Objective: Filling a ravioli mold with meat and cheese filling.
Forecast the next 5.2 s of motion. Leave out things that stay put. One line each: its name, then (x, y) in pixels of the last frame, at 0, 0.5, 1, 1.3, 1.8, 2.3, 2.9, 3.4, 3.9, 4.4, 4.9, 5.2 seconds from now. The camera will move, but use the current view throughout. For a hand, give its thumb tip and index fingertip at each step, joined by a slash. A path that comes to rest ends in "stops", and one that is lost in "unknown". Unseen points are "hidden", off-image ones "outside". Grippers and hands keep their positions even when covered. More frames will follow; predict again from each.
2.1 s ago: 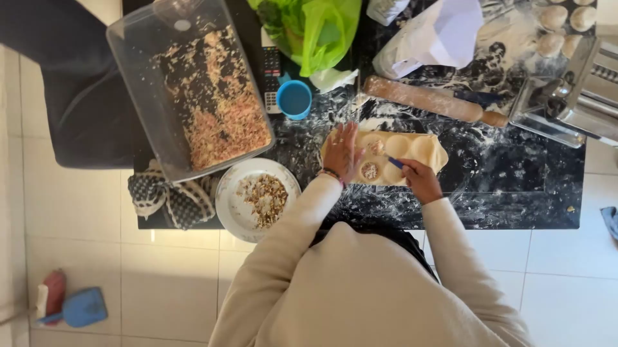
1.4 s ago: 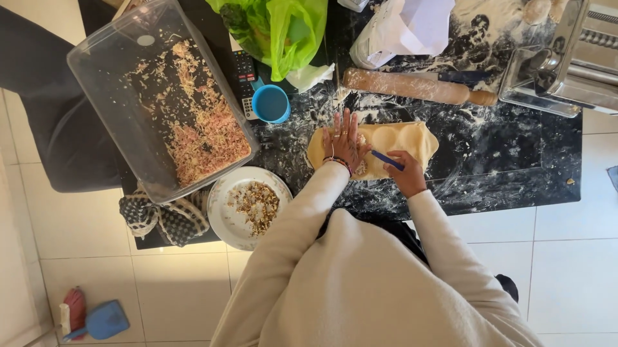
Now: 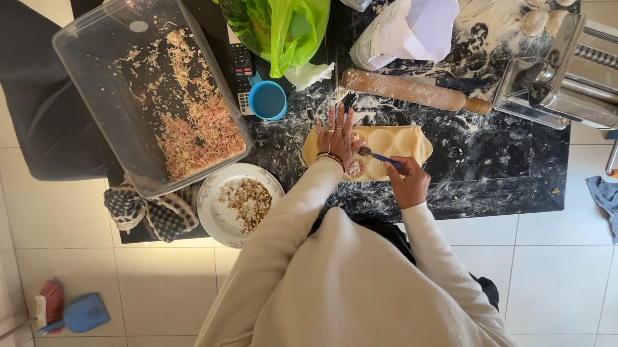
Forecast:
blue-handled metal spoon: (380, 157) (388, 157) (401, 149) (390, 136) (236, 151) (228, 154) stops
left hand: (362, 140)/(351, 109) (366, 137)/(346, 106) (332, 129)/(334, 116) (275, 141)/(273, 128) (170, 185)/(159, 178) (163, 211)/(138, 205) (238, 222)/(221, 211) (247, 242)/(236, 231) (237, 234)/(233, 232) (233, 231)/(226, 225) (224, 232)/(227, 230) (230, 228)/(231, 227)
right hand: (387, 164)/(393, 160) (397, 164)/(402, 160) (417, 156)/(421, 153) (417, 145)/(414, 139) (241, 158)/(235, 151) (219, 165)/(221, 162) (246, 192)/(240, 178) (264, 223)/(258, 214) (268, 226)/(261, 218) (271, 223)/(263, 217) stops

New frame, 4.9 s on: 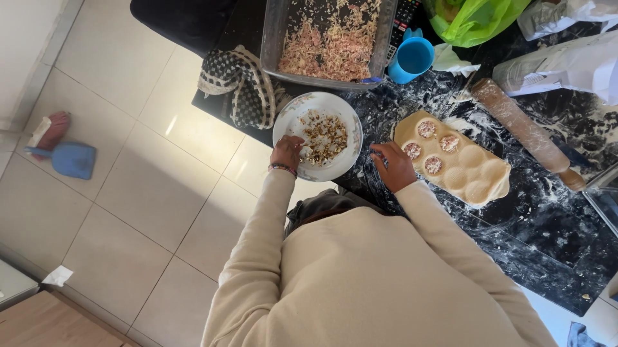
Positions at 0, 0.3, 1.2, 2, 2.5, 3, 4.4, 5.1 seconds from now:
left hand: (294, 145)/(299, 145) (305, 145)/(306, 145) (313, 145)/(315, 144) (304, 148)/(303, 140) (294, 135)/(291, 129) (314, 134)/(313, 132) (460, 127)/(457, 123) (454, 125)/(457, 122)
right hand: (373, 156)/(372, 147) (374, 155)/(373, 147) (322, 156)/(311, 140) (323, 150)/(327, 146) (341, 147)/(341, 143) (370, 154)/(372, 151) (470, 133)/(474, 124) (459, 143)/(465, 127)

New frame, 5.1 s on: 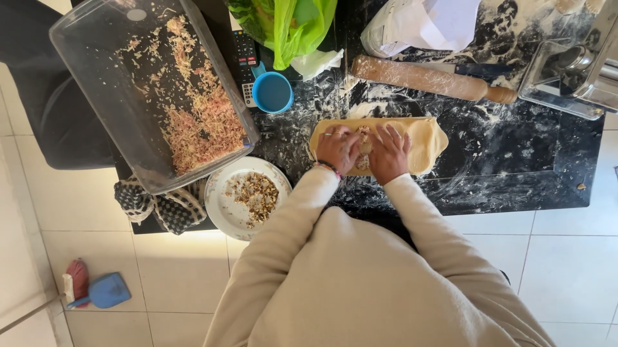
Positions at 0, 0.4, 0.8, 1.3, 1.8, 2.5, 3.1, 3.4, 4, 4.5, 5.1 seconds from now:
left hand: (356, 142)/(358, 136) (341, 138)/(344, 129) (336, 141)/(339, 128) (356, 158)/(353, 134) (354, 153)/(352, 135) (354, 153)/(359, 137) (355, 151)/(359, 131) (358, 151)/(358, 133) (358, 157)/(356, 144) (358, 153)/(358, 130) (366, 156)/(366, 137)
right hand: (374, 150)/(370, 133) (353, 162)/(356, 135) (355, 152)/(354, 132) (363, 157)/(366, 137) (363, 155)/(361, 141) (364, 160)/(362, 141) (363, 160)/(359, 147) (365, 154)/(364, 142) (368, 154)/(364, 141) (366, 156)/(365, 146) (366, 157)/(363, 137)

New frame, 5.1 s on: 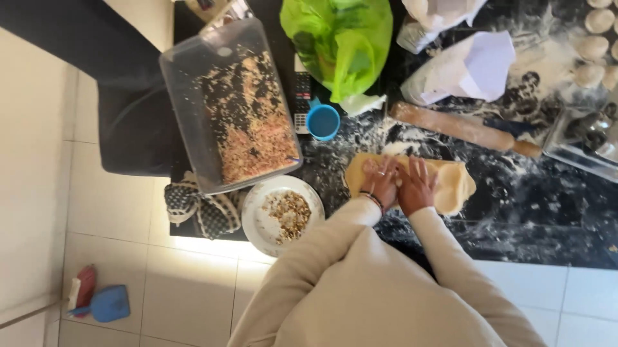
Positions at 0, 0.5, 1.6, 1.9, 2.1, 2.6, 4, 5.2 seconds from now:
blue-handled metal spoon: (293, 159) (293, 159) (293, 159) (293, 159) (293, 159) hidden (259, 171) (265, 156)
left hand: (397, 185)/(398, 168) (396, 187)/(396, 170) (397, 184)/(398, 173) (396, 185)/(405, 170) (386, 177)/(389, 164) (290, 185)/(289, 173) (226, 213)/(210, 197) (231, 213)/(214, 196)
right hand: (398, 184)/(397, 166) (400, 189)/(396, 175) (400, 185)/(399, 178) (401, 181)/(400, 173) (409, 180)/(410, 169) (342, 171)/(337, 157) (238, 167)/(247, 174) (260, 139)/(259, 149)

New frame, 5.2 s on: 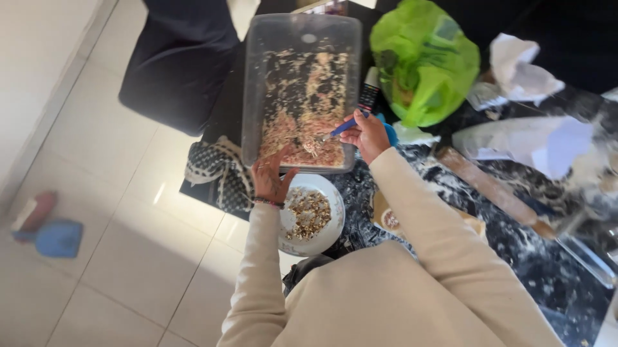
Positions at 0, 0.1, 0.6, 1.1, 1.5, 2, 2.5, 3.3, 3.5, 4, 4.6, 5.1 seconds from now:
blue-handled metal spoon: (340, 129) (353, 128) (436, 155) (466, 211) (457, 219) (457, 219) (467, 222) (461, 225) (463, 225) (461, 222) (458, 221) (457, 219)
left hand: (300, 169)/(286, 146) (300, 171)/(286, 146) (318, 163)/(309, 143) (418, 201)/(426, 187) (440, 226)/(448, 202) (444, 226)/(455, 203) (444, 224)/(453, 201) (445, 210)/(457, 198) (447, 207)/(448, 205) (442, 204)/(441, 201) (436, 203)/(443, 203) (430, 199)/(435, 199)
right hand: (359, 110)/(351, 120) (372, 112)/(361, 121) (476, 154)/(463, 155) (506, 218)/(490, 215) (490, 225)/(481, 220) (486, 224)/(479, 219) (497, 225)/(489, 222) (493, 231)/(488, 229) (494, 232)/(491, 231) (493, 229)/(489, 228) (491, 228)/(486, 227) (489, 226)/(486, 225)

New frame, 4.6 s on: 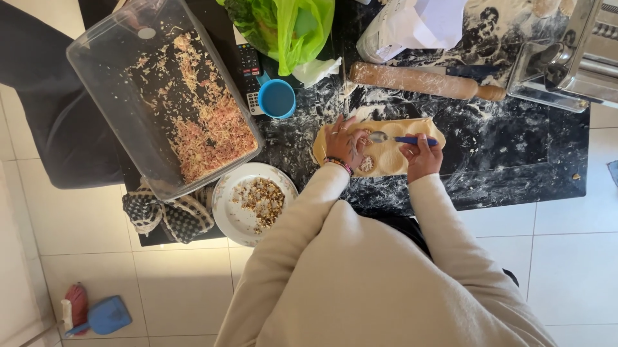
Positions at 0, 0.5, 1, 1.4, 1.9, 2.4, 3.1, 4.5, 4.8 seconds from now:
blue-handled metal spoon: (403, 139) (400, 138) (388, 139) (386, 138) (406, 137) (411, 136) (413, 137) (393, 136) (400, 140)
left hand: (358, 144)/(364, 140) (347, 146)/(353, 143) (334, 148)/(338, 143) (333, 150)/(336, 141) (354, 150)/(353, 140) (369, 146)/(356, 103) (374, 141)/(352, 100) (356, 141)/(338, 107) (359, 137)/(343, 105)
right hand: (424, 135)/(420, 136) (421, 134)/(418, 135) (404, 133)/(402, 134) (406, 131)/(403, 133) (425, 132)/(423, 133) (433, 132)/(430, 133) (435, 134)/(432, 134) (409, 129)/(406, 131) (420, 132)/(418, 134)

